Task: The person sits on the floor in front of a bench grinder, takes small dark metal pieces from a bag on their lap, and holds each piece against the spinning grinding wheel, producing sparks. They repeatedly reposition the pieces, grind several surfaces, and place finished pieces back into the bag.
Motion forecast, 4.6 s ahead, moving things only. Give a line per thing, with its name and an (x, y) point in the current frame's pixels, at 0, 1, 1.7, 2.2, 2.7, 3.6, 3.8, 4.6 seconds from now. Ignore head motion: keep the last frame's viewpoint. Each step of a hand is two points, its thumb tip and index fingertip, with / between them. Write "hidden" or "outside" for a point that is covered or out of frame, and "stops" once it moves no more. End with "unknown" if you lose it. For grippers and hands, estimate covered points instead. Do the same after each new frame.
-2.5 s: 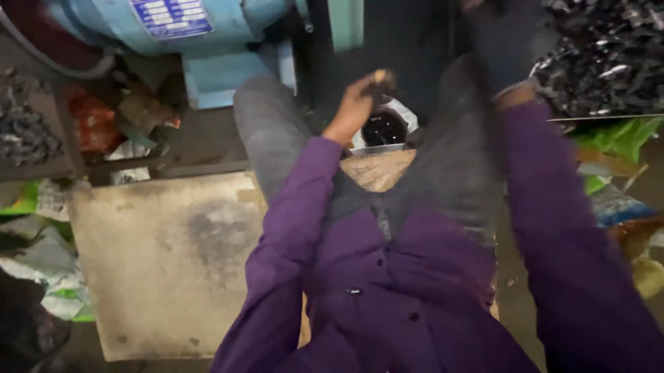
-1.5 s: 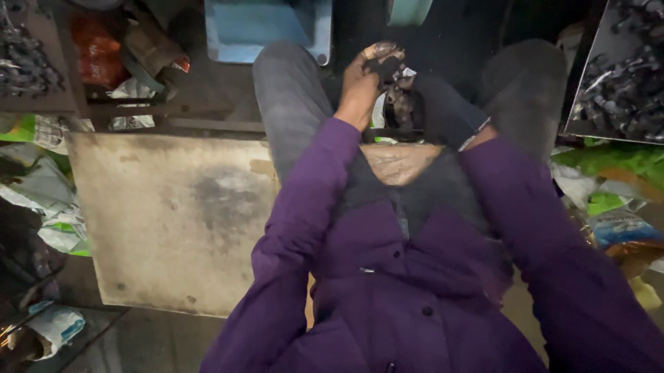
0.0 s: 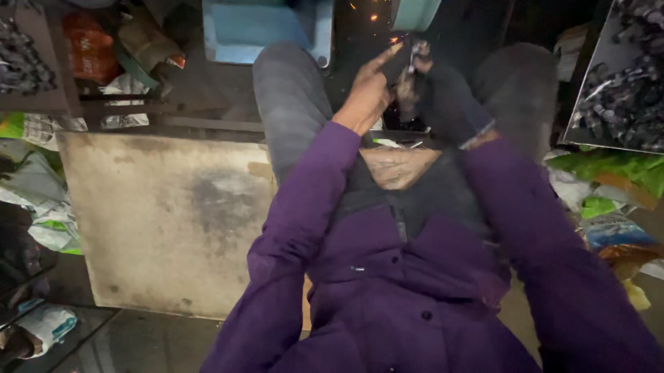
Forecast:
small dark metal piece: (413, 57) (408, 41) (408, 61) hidden hidden hidden hidden hidden
left hand: (395, 70)/(409, 46) (395, 69)/(401, 54) (388, 74)/(401, 45) (423, 163)/(461, 133) (420, 94)/(431, 76) (387, 79)/(395, 51) (397, 63)/(400, 45) (390, 76)/(403, 57)
right hand: (417, 56)/(410, 62) (406, 75)/(400, 76) (420, 53)/(419, 47) outside (543, 3)/outside (410, 58)/(403, 57) (407, 66)/(409, 54) (415, 74)/(418, 55)

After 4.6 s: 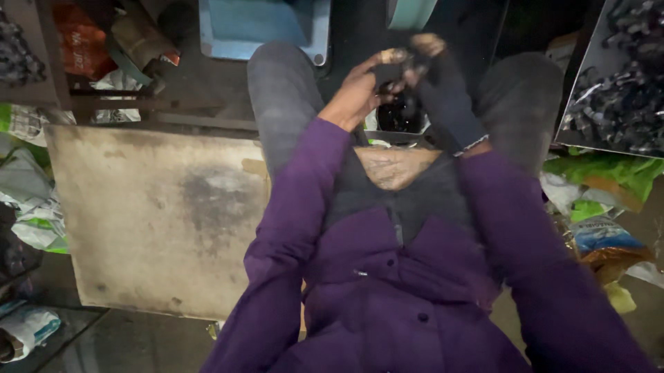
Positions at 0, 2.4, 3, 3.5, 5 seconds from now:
left hand: (387, 77)/(400, 59) (412, 97)/(423, 77) (381, 76)/(392, 54) (388, 73)/(393, 47) (386, 81)/(394, 49)
right hand: (413, 75)/(416, 56) (540, 42)/(547, 23) (400, 69)/(398, 76) (406, 68)/(407, 55) (399, 76)/(398, 70)

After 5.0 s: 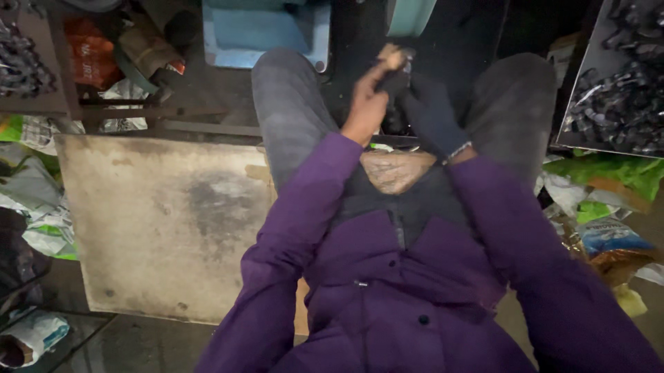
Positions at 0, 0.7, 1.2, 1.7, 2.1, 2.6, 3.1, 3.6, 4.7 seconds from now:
small dark metal piece: hidden hidden hidden hidden hidden (400, 86) (408, 54) (403, 52) (409, 63)
left hand: (387, 86)/(394, 55) (382, 74)/(393, 56) (385, 72)/(395, 60) (416, 137)/(439, 114) (426, 111)/(439, 86) (389, 77)/(388, 55) (389, 83)/(395, 63) (385, 61)/(403, 49) (393, 82)/(401, 54)
right hand: (399, 81)/(399, 75) (398, 81)/(410, 72) (405, 74)/(411, 64) (526, 41)/(548, 33) (576, 22)/(587, 28) (399, 94)/(394, 102) (407, 70)/(402, 64) (399, 82)/(397, 72) (399, 84)/(403, 77)

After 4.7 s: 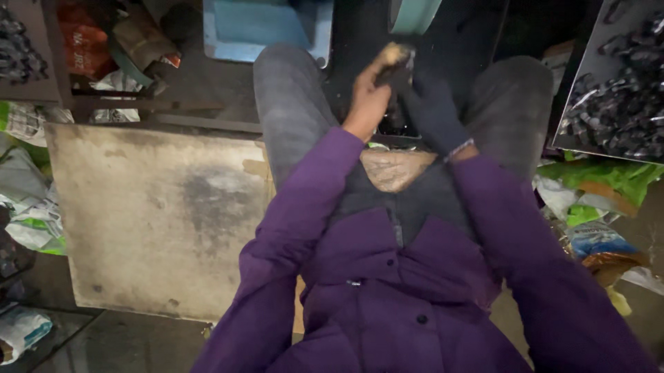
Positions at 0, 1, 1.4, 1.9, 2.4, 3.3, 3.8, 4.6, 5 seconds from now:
small dark metal piece: (410, 62) (428, 39) hidden hidden hidden hidden hidden hidden hidden
small dark metal piece: hidden hidden hidden (400, 79) (407, 46) (404, 50) (398, 73) (410, 49) (397, 74)
left hand: (393, 81)/(402, 53) (402, 81)/(415, 48) (403, 142)/(421, 123) (386, 81)/(389, 63) (390, 78)/(401, 62) (393, 57)/(414, 48) (380, 76)/(390, 52) (388, 66)/(395, 50) (381, 68)/(392, 60)
right hand: (400, 82)/(403, 76) (442, 32)/(438, 33) (588, 36)/(607, 30) (404, 92)/(412, 65) (414, 64)/(406, 70) (412, 53)/(404, 61) (408, 70)/(403, 64) (396, 69)/(394, 70) (397, 84)/(408, 75)

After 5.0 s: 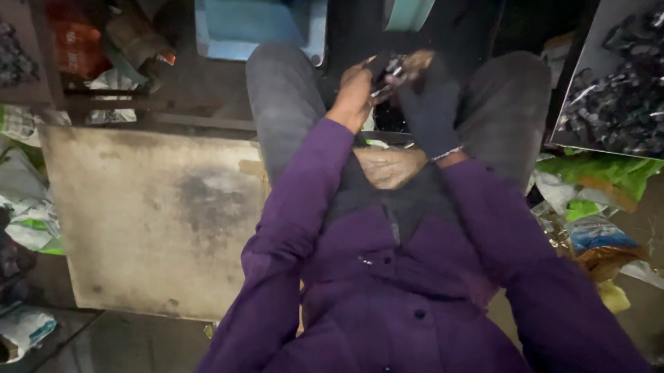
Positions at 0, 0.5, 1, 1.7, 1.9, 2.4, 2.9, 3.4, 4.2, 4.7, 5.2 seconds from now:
small dark metal piece: (393, 70) (435, 58) hidden hidden hidden hidden hidden hidden hidden hidden hidden
small dark metal piece: hidden hidden hidden (397, 43) (398, 46) (404, 54) (405, 62) (416, 39) (396, 68) (430, 66) hidden
left hand: (377, 64)/(388, 56) (399, 99)/(419, 81) (411, 118)/(437, 88) (375, 73)/(381, 50) (384, 65)/(394, 54) (389, 60)/(408, 54) (382, 76)/(393, 57) (398, 67)/(407, 43) (377, 71)/(389, 53) (391, 118)/(413, 97) (395, 88)/(407, 69)
right hand: (392, 81)/(404, 71) (462, 49)/(461, 48) (571, 34)/(583, 27) (400, 62)/(393, 67) (406, 50)/(400, 56) (412, 61)/(403, 70) (406, 77)/(406, 58) (426, 50)/(418, 53) (395, 81)/(403, 71) (490, 51)/(496, 41) (479, 49)/(481, 40)

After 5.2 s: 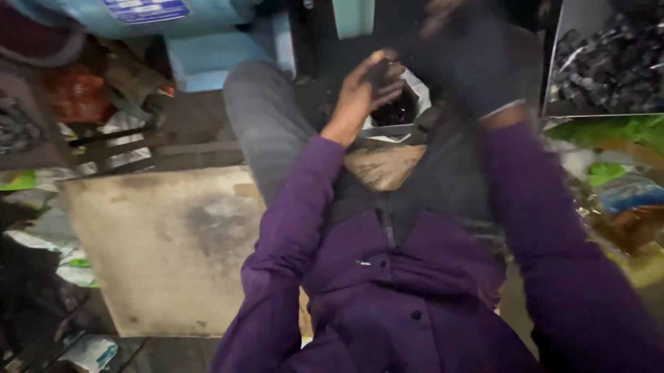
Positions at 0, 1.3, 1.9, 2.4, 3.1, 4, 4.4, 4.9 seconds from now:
small dark metal piece: hidden (371, 59) (372, 67) (376, 44) (365, 69) hidden hidden hidden
small dark metal piece: hidden hidden hidden hidden hidden hidden (363, 77) (368, 42)
left hand: (374, 84)/(383, 62) (355, 69)/(367, 45) (355, 70)/(358, 51) (364, 81)/(368, 40) (354, 59)/(365, 51) (389, 114)/(400, 86) (359, 80)/(356, 60) (356, 68)/(362, 48)
right hand: (447, 31)/(447, 22) (376, 63)/(369, 70) (374, 77)/(370, 68) (379, 59)/(377, 59) (363, 80)/(367, 73) outside (371, 88)/(374, 66) (368, 52)/(366, 59)

